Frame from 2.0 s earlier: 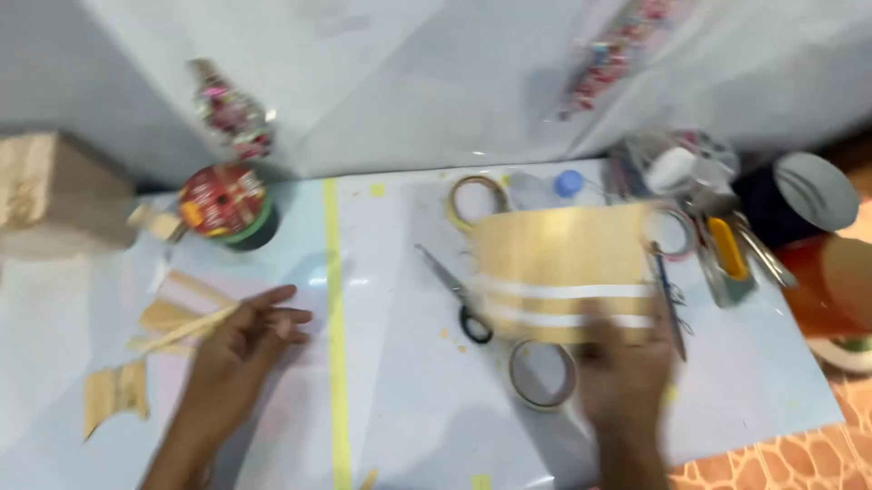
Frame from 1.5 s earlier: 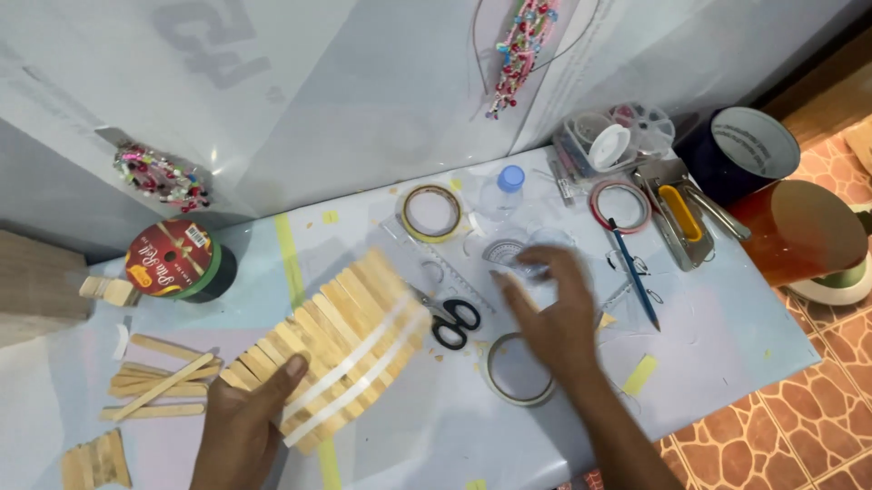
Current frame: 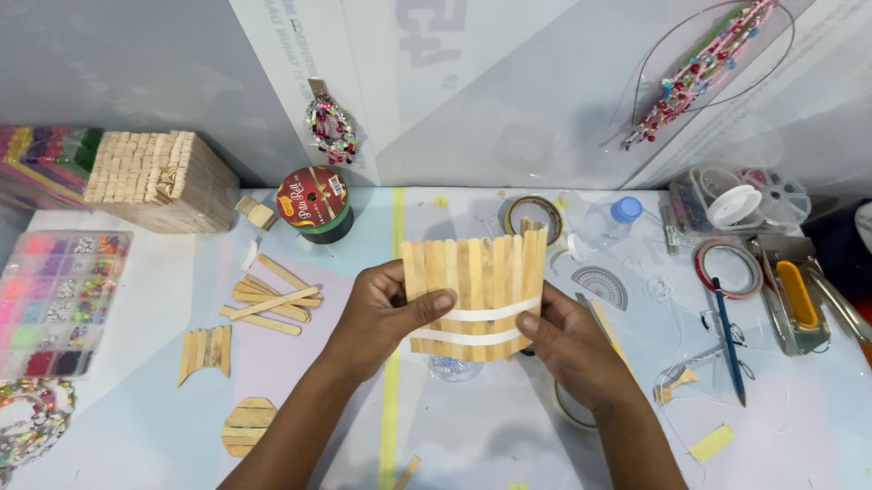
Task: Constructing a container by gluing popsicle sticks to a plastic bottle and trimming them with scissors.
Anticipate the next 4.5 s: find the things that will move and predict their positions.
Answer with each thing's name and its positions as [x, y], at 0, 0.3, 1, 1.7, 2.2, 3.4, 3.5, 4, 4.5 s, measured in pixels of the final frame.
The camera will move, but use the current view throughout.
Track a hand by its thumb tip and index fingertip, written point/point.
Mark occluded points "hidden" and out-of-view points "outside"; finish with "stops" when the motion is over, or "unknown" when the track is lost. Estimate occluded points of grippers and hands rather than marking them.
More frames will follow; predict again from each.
taped popsicle stick panel: [474, 295] [492, 292] [539, 326] [538, 376] [530, 345] [513, 333] [498, 367] [458, 367] [460, 373]
left hand: [451, 297]/[459, 280] [453, 284]/[475, 287] [488, 309]/[489, 253] [503, 409]/[528, 312] [508, 397]/[519, 303] [460, 348]/[447, 350] [443, 383]/[434, 380] [405, 364]/[403, 294] [415, 384]/[420, 352]
right hand: [519, 314]/[498, 280] [539, 309]/[512, 274] [544, 365]/[542, 296] [518, 390]/[514, 325] [524, 394]/[504, 349] [554, 368]/[554, 330] [546, 395]/[554, 356] [502, 370]/[507, 336] [505, 382]/[513, 342]

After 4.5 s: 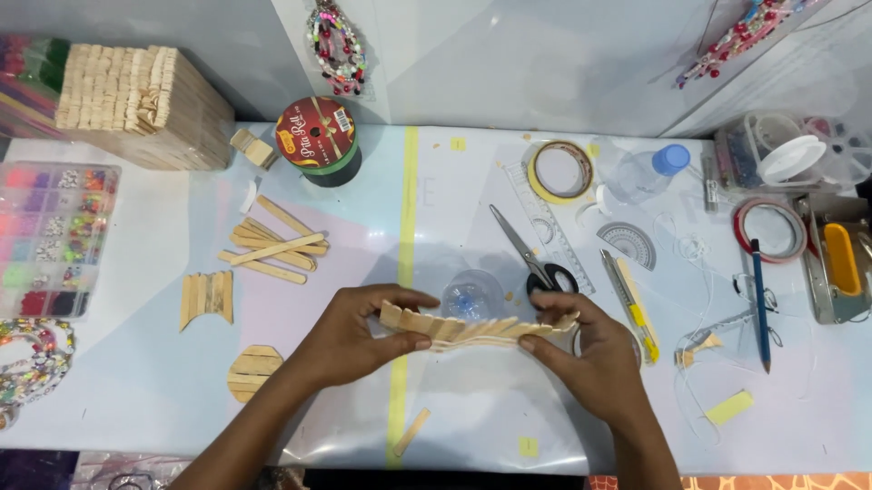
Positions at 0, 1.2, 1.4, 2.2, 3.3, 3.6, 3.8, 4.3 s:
taped popsicle stick panel: [477, 331] [495, 351] [479, 341] [476, 285] [503, 258] [524, 265] [532, 272] [570, 323]
clear cut plastic bottle bottom: [470, 295] [470, 295] [470, 295] [470, 295] hidden hidden hidden [572, 292]
left hand: [430, 341]/[436, 307] [444, 363]/[436, 316] [415, 343]/[431, 317] [431, 304]/[435, 275] [491, 288]/[483, 259] [511, 302]/[502, 287] [513, 313]/[508, 296] [533, 328]/[536, 290]
right hand: [524, 342]/[535, 300] [556, 357]/[568, 343] [550, 346]/[546, 340] [533, 293]/[556, 254] [494, 301]/[541, 248] [509, 308]/[544, 259] [521, 311]/[563, 264] [523, 322]/[560, 285]

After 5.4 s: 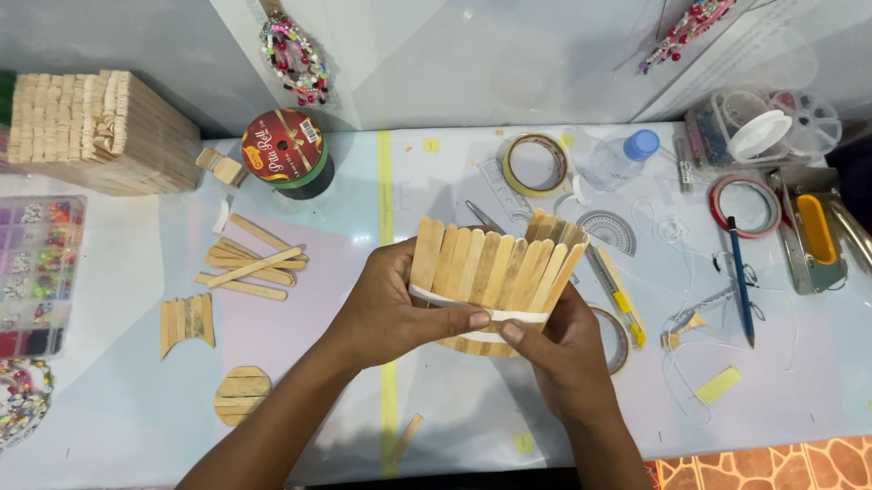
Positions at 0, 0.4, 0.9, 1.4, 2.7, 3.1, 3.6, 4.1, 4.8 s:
taped popsicle stick panel: [496, 283] [496, 282] [513, 283] [526, 273] [523, 343] [533, 316] [520, 304] [520, 290] [543, 274]
clear cut plastic bottle bottom: hidden hidden hidden hidden [512, 335] [537, 305] hidden hidden hidden
left hand: [487, 317]/[489, 255] [480, 311]/[480, 247] [481, 307]/[482, 243] [486, 292]/[476, 264] [481, 358]/[483, 292] [476, 335]/[488, 294] [482, 335]/[466, 288] [484, 323]/[472, 294] [513, 316]/[494, 291]
right hand: [505, 327]/[516, 270] [511, 326]/[509, 265] [522, 334]/[498, 272] [523, 315]/[497, 262] [475, 359]/[509, 284] [502, 364]/[499, 303] [535, 346]/[507, 289] [541, 321]/[514, 266] [523, 325]/[520, 268]

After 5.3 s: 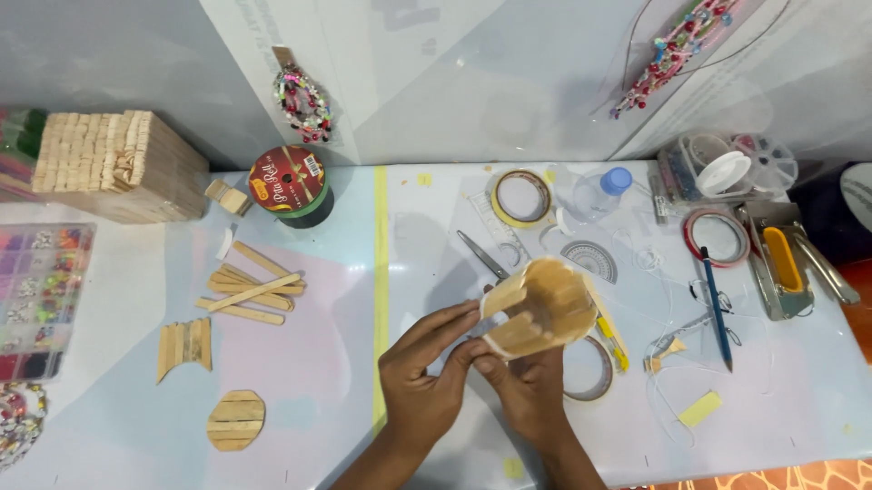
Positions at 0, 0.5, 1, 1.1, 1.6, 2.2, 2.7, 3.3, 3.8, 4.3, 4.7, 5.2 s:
taped popsicle stick panel: [537, 309] [508, 367] [502, 378] [501, 380] [501, 380] [513, 384] [517, 385] [505, 376] [496, 379] [499, 381] [507, 383] [501, 375]
clear cut plastic bottle bottom: [535, 310] [501, 362] [498, 377] [497, 379] [498, 380] [511, 383] [515, 384] [501, 375] [492, 379] [494, 381] [503, 383] [496, 371]
left hand: [481, 337]/[477, 311] [454, 364]/[453, 348] [453, 372]/[449, 354] [451, 371]/[448, 356] [446, 365]/[447, 356] [451, 367]/[454, 362] [451, 364]/[460, 362] [445, 360]/[453, 352] stops
right hand: [479, 356]/[498, 303] [451, 385]/[515, 317] [483, 362]/[507, 326] [483, 364]/[506, 325] [488, 361]/[508, 328] [463, 388]/[516, 329] [463, 386]/[520, 330] [454, 381]/[512, 325] [472, 375]/[505, 328] [478, 371]/[508, 328] [453, 388]/[516, 328] [445, 383]/[510, 320]

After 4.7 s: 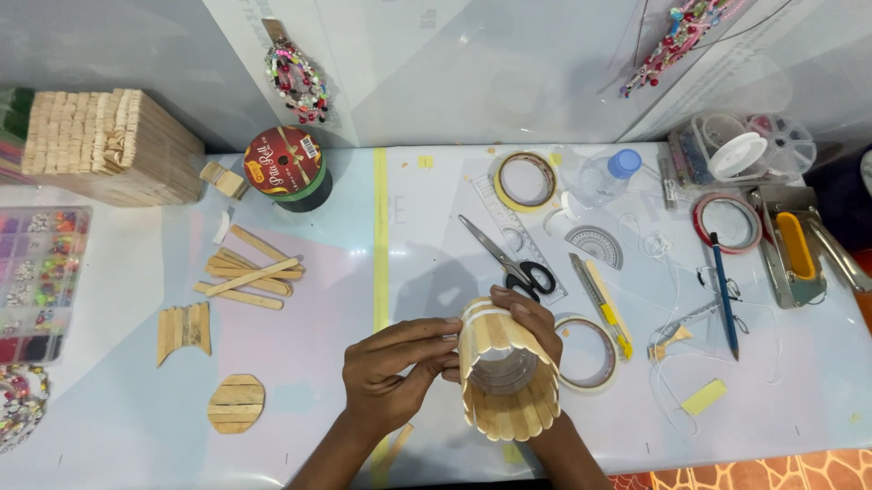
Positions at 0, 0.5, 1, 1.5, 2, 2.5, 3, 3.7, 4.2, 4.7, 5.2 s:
taped popsicle stick panel: [508, 370] [503, 362] [505, 367] [502, 308] [503, 309] [516, 315] [520, 311] [528, 295] stops
clear cut plastic bottle bottom: [504, 370] [497, 358] [501, 364] [491, 312] [492, 315] [504, 320] [501, 324] [496, 319] [496, 307] [493, 306] [493, 313]
left hand: [444, 349]/[453, 343] [448, 346]/[451, 336] [441, 346]/[449, 340] [450, 335]/[449, 315] [453, 338]/[450, 320] [462, 349]/[455, 333] [467, 348]/[460, 332] [485, 340]/[474, 312] [482, 333]/[475, 304] [484, 334]/[472, 301] [484, 343]/[473, 308]
right hand: [453, 375]/[519, 315] [445, 369]/[513, 306] [445, 376]/[516, 310] [447, 345]/[466, 304] [450, 349]/[472, 299] [460, 359]/[471, 300] [470, 363]/[488, 284] [490, 345]/[488, 284] [495, 327]/[492, 281] [501, 329]/[495, 275] [492, 331]/[500, 279]

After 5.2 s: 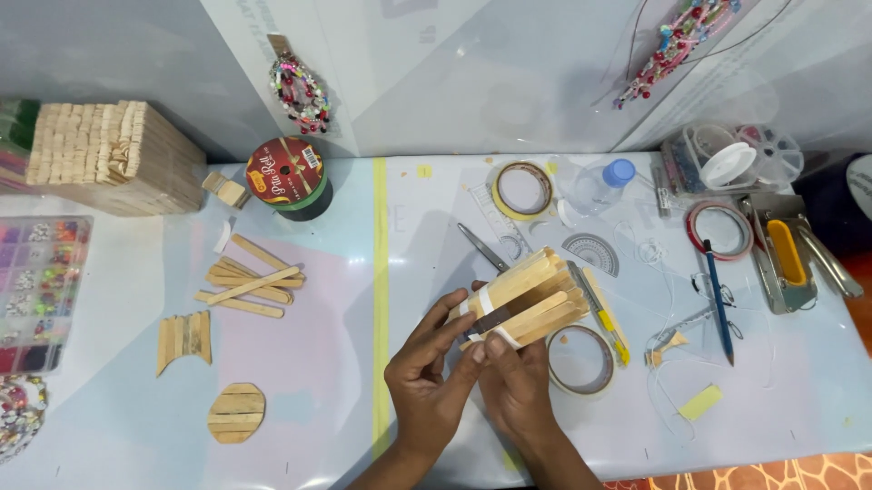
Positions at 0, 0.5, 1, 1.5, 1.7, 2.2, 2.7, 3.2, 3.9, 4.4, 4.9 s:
taped popsicle stick panel: [526, 299] [518, 298] [519, 293] [525, 292] [523, 290] [517, 288] [490, 283] [482, 270] [568, 280] [491, 284] [488, 289]
clear cut plastic bottle bottom: [493, 320] [501, 325] [500, 323] [507, 325] [505, 323] [494, 320] [454, 330] [411, 308] [446, 310] hidden hidden
left hand: [484, 349]/[473, 315] [493, 346]/[480, 325] [496, 343]/[483, 322] [504, 345]/[492, 326] [502, 343]/[490, 324] [495, 344]/[477, 319] [485, 346]/[422, 274] [428, 328]/[384, 266] [426, 307]/[442, 272] [377, 302]/[426, 273] [377, 312]/[427, 282]
right hand: [492, 337]/[499, 286] [510, 335]/[505, 279] [514, 332]/[504, 276] [521, 331]/[504, 279] [517, 329]/[500, 277] [509, 327]/[495, 281] [482, 349]/[476, 303] [521, 302]/[517, 281] [620, 317]/[599, 278] [546, 302]/[530, 286] [544, 301]/[528, 282]

